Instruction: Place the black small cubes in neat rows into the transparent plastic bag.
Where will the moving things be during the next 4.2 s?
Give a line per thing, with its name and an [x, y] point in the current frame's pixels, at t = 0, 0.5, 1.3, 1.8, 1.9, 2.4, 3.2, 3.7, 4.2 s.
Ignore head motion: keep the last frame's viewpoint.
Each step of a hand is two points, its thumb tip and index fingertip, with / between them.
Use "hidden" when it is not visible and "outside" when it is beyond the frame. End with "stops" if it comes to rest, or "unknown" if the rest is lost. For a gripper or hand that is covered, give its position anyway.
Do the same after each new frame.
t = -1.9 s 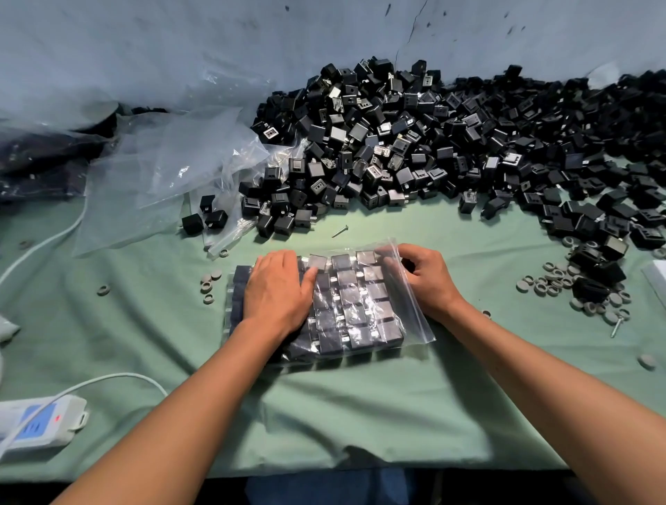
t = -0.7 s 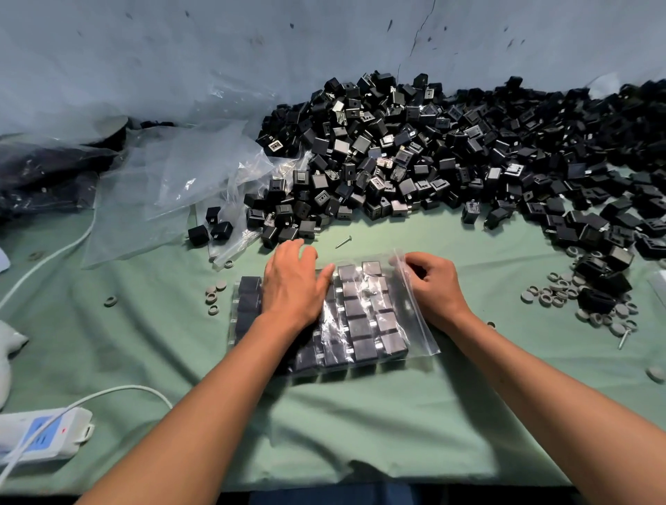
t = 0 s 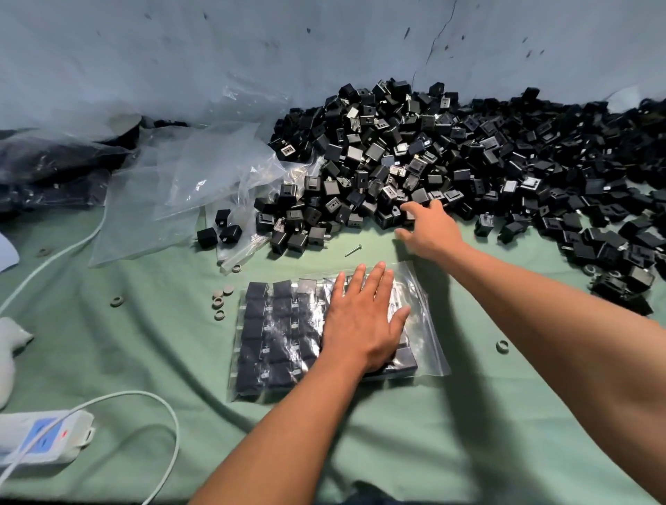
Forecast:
small black cube: [409, 217] [440, 279] [440, 336] [438, 340] [436, 344] [427, 350] [426, 355] [422, 358] [422, 358]
left hand: [405, 304]/[388, 266] [401, 302]/[387, 265] [402, 301]/[388, 266] [402, 301]/[387, 266] [402, 300]/[388, 266] [402, 301]/[394, 266] [404, 301]/[401, 272] [421, 306]/[417, 311] [417, 309]/[420, 289]
right hand: [396, 230]/[404, 209] [430, 288]/[425, 271] [432, 348]/[420, 332] [437, 351]/[426, 334] [439, 352]/[427, 335] [419, 348]/[415, 341] [425, 346]/[422, 345] [428, 342]/[429, 346] [430, 336]/[432, 339]

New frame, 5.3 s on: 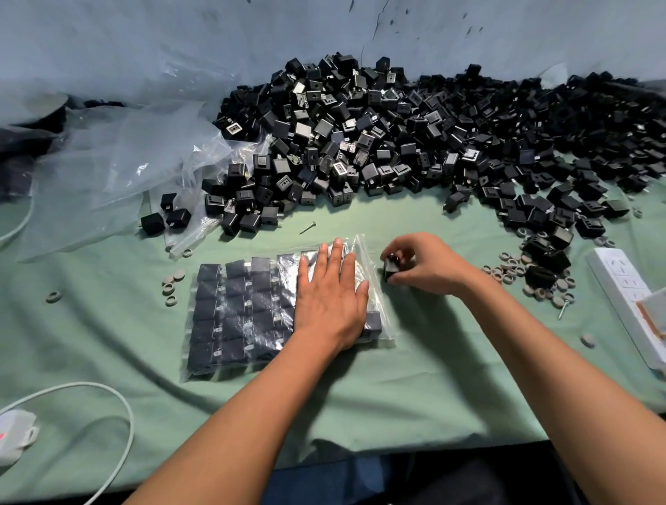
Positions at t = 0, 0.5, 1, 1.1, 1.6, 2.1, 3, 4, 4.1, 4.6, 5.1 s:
small black cube: [391, 268] [386, 279] [374, 287] [370, 292] [370, 301] stops
small black cube: hidden hidden hidden hidden hidden hidden hidden [392, 251] [390, 259] [379, 275] [365, 280]
left hand: [364, 277]/[349, 246] [361, 277]/[347, 245] [357, 270]/[346, 245] [342, 262]/[340, 247] [339, 278]/[331, 250] [338, 277]/[330, 249] [357, 283]/[330, 247] stops
right hand: [391, 281]/[383, 258] [381, 294]/[370, 273] [373, 295]/[364, 287] [375, 296]/[365, 288] [367, 297]/[366, 294] [359, 297]/[360, 293] [372, 291]/[376, 289] [388, 257]/[378, 243] [381, 268]/[375, 245] [366, 287]/[357, 272] [360, 283]/[357, 272]

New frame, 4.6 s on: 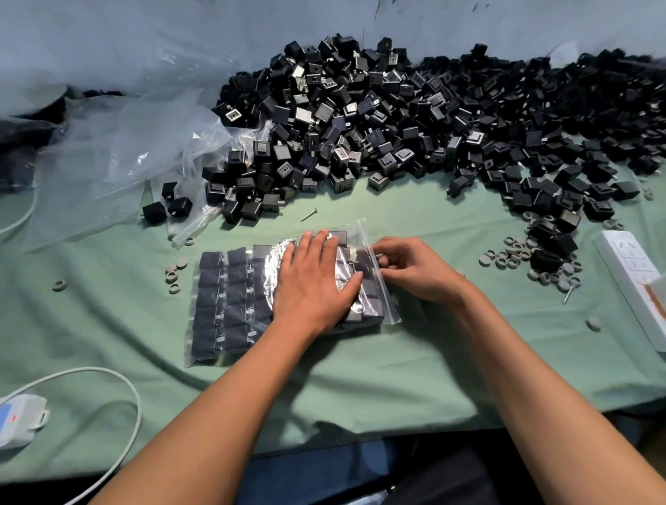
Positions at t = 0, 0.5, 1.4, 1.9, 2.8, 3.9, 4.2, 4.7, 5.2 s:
small black cube: [381, 260] [367, 266] stops
small black cube: [271, 203] [271, 203] [271, 203] [265, 209] [381, 246] [357, 249] [355, 251] [355, 251] hidden
left hand: [359, 268]/[332, 234] [358, 268]/[332, 234] [343, 262]/[320, 238] [313, 259]/[290, 243] [358, 260]/[333, 230] [337, 262]/[320, 241] [353, 252]/[335, 227] [315, 234]/[293, 215] [312, 237]/[293, 224]
right hand: [369, 273]/[358, 257] [362, 269]/[359, 258] [287, 204]/[277, 197] [275, 212]/[264, 193] [378, 241]/[375, 246] [349, 251]/[348, 243] [368, 235]/[360, 232] [306, 197]/[288, 181] [291, 188]/[301, 176]

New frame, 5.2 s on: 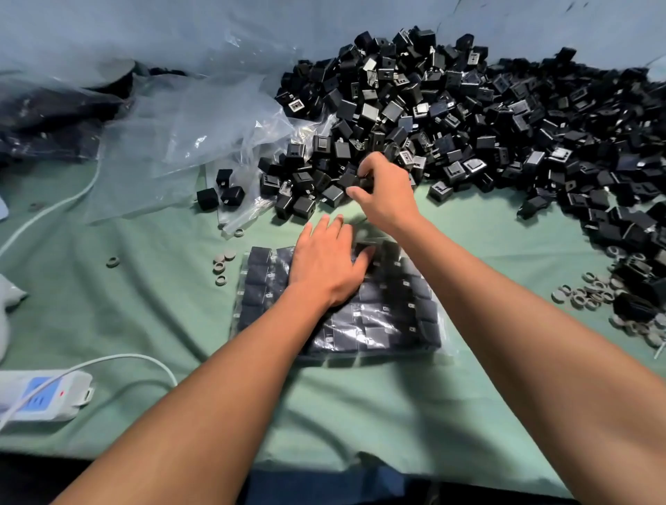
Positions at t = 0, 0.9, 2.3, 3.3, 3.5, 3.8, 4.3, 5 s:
small black cube: [364, 184] [436, 253] hidden hidden [415, 263] [414, 264] [418, 266] [409, 265]
left hand: [368, 246]/[346, 228] [400, 256]/[392, 251] [422, 242]/[403, 241] [411, 233]/[407, 240] [382, 238]/[375, 233] [383, 240]/[380, 237] [385, 247]/[379, 241] [393, 258]/[377, 239]
right hand: [350, 190]/[362, 178] [435, 250]/[434, 257] [423, 254]/[424, 242] [410, 252]/[415, 247] [408, 247]/[415, 247] [409, 244]/[412, 250] [410, 266]/[414, 263] [437, 245]/[437, 264]

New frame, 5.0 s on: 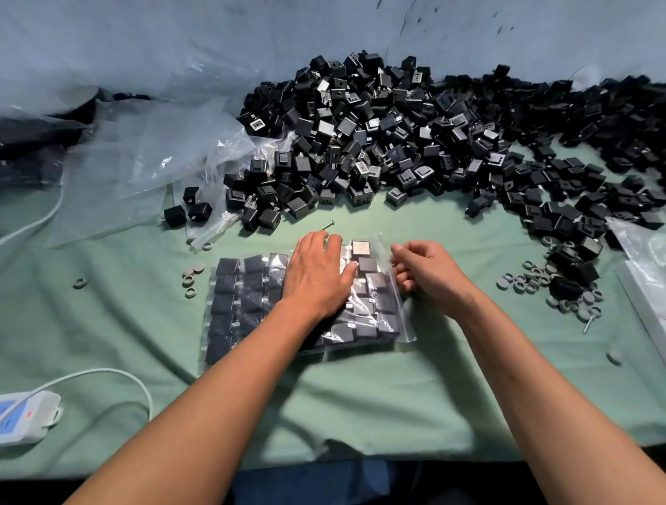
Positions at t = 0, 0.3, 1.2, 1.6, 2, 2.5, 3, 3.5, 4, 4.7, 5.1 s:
small black cube: [395, 197] [395, 197] [394, 206] [420, 252] [401, 264] hidden hidden hidden hidden hidden hidden
small black cube: hidden hidden hidden hidden hidden hidden hidden hidden hidden [390, 242] [384, 268]
left hand: [352, 259]/[337, 243] [370, 258]/[352, 235] [370, 265]/[353, 236] [366, 263]/[358, 232] [361, 252]/[393, 247] [377, 245]/[380, 244] [376, 242]/[380, 242] [373, 242]/[381, 237] [374, 256]/[373, 249] [370, 255]/[372, 250] [370, 251]/[373, 245]
right hand: [391, 245]/[392, 262] [376, 273]/[387, 270] [399, 217]/[393, 208] [417, 263]/[412, 243] [401, 280]/[397, 256] [378, 277]/[379, 262] [396, 256]/[383, 241] [383, 228]/[364, 243] [371, 195]/[349, 174] [383, 255]/[391, 241] [376, 282]/[376, 258]

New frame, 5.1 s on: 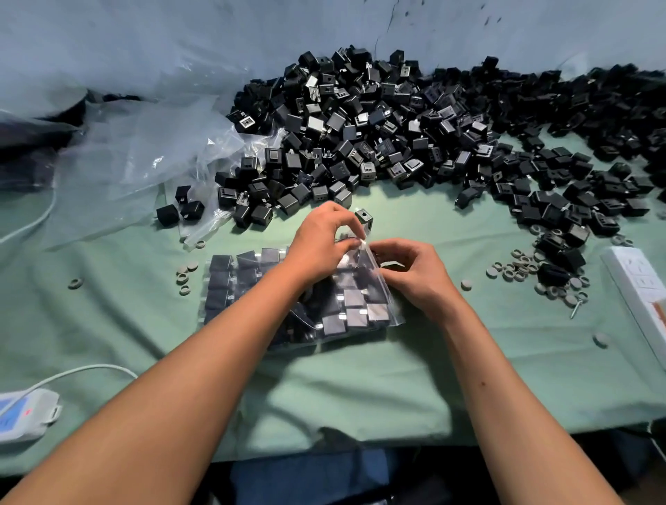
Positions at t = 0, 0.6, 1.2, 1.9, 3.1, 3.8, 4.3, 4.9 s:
small black cube: [363, 219] [363, 219] [363, 217] [376, 249] hidden hidden hidden hidden
small black cube: hidden hidden hidden hidden hidden [341, 203] [386, 233] [375, 257]
left hand: [360, 244]/[364, 238] [365, 238]/[370, 234] [360, 246]/[360, 241] [359, 235]/[364, 231] [359, 234]/[362, 230] [361, 252]/[355, 248] [355, 250]/[356, 245] [358, 228]/[363, 227]
right hand: [367, 274]/[367, 251] [373, 244]/[369, 242] [369, 218]/[353, 206] [370, 259]/[369, 243] [365, 241]/[356, 242] [339, 214]/[330, 198] [383, 247]/[380, 220] [369, 268]/[366, 251]

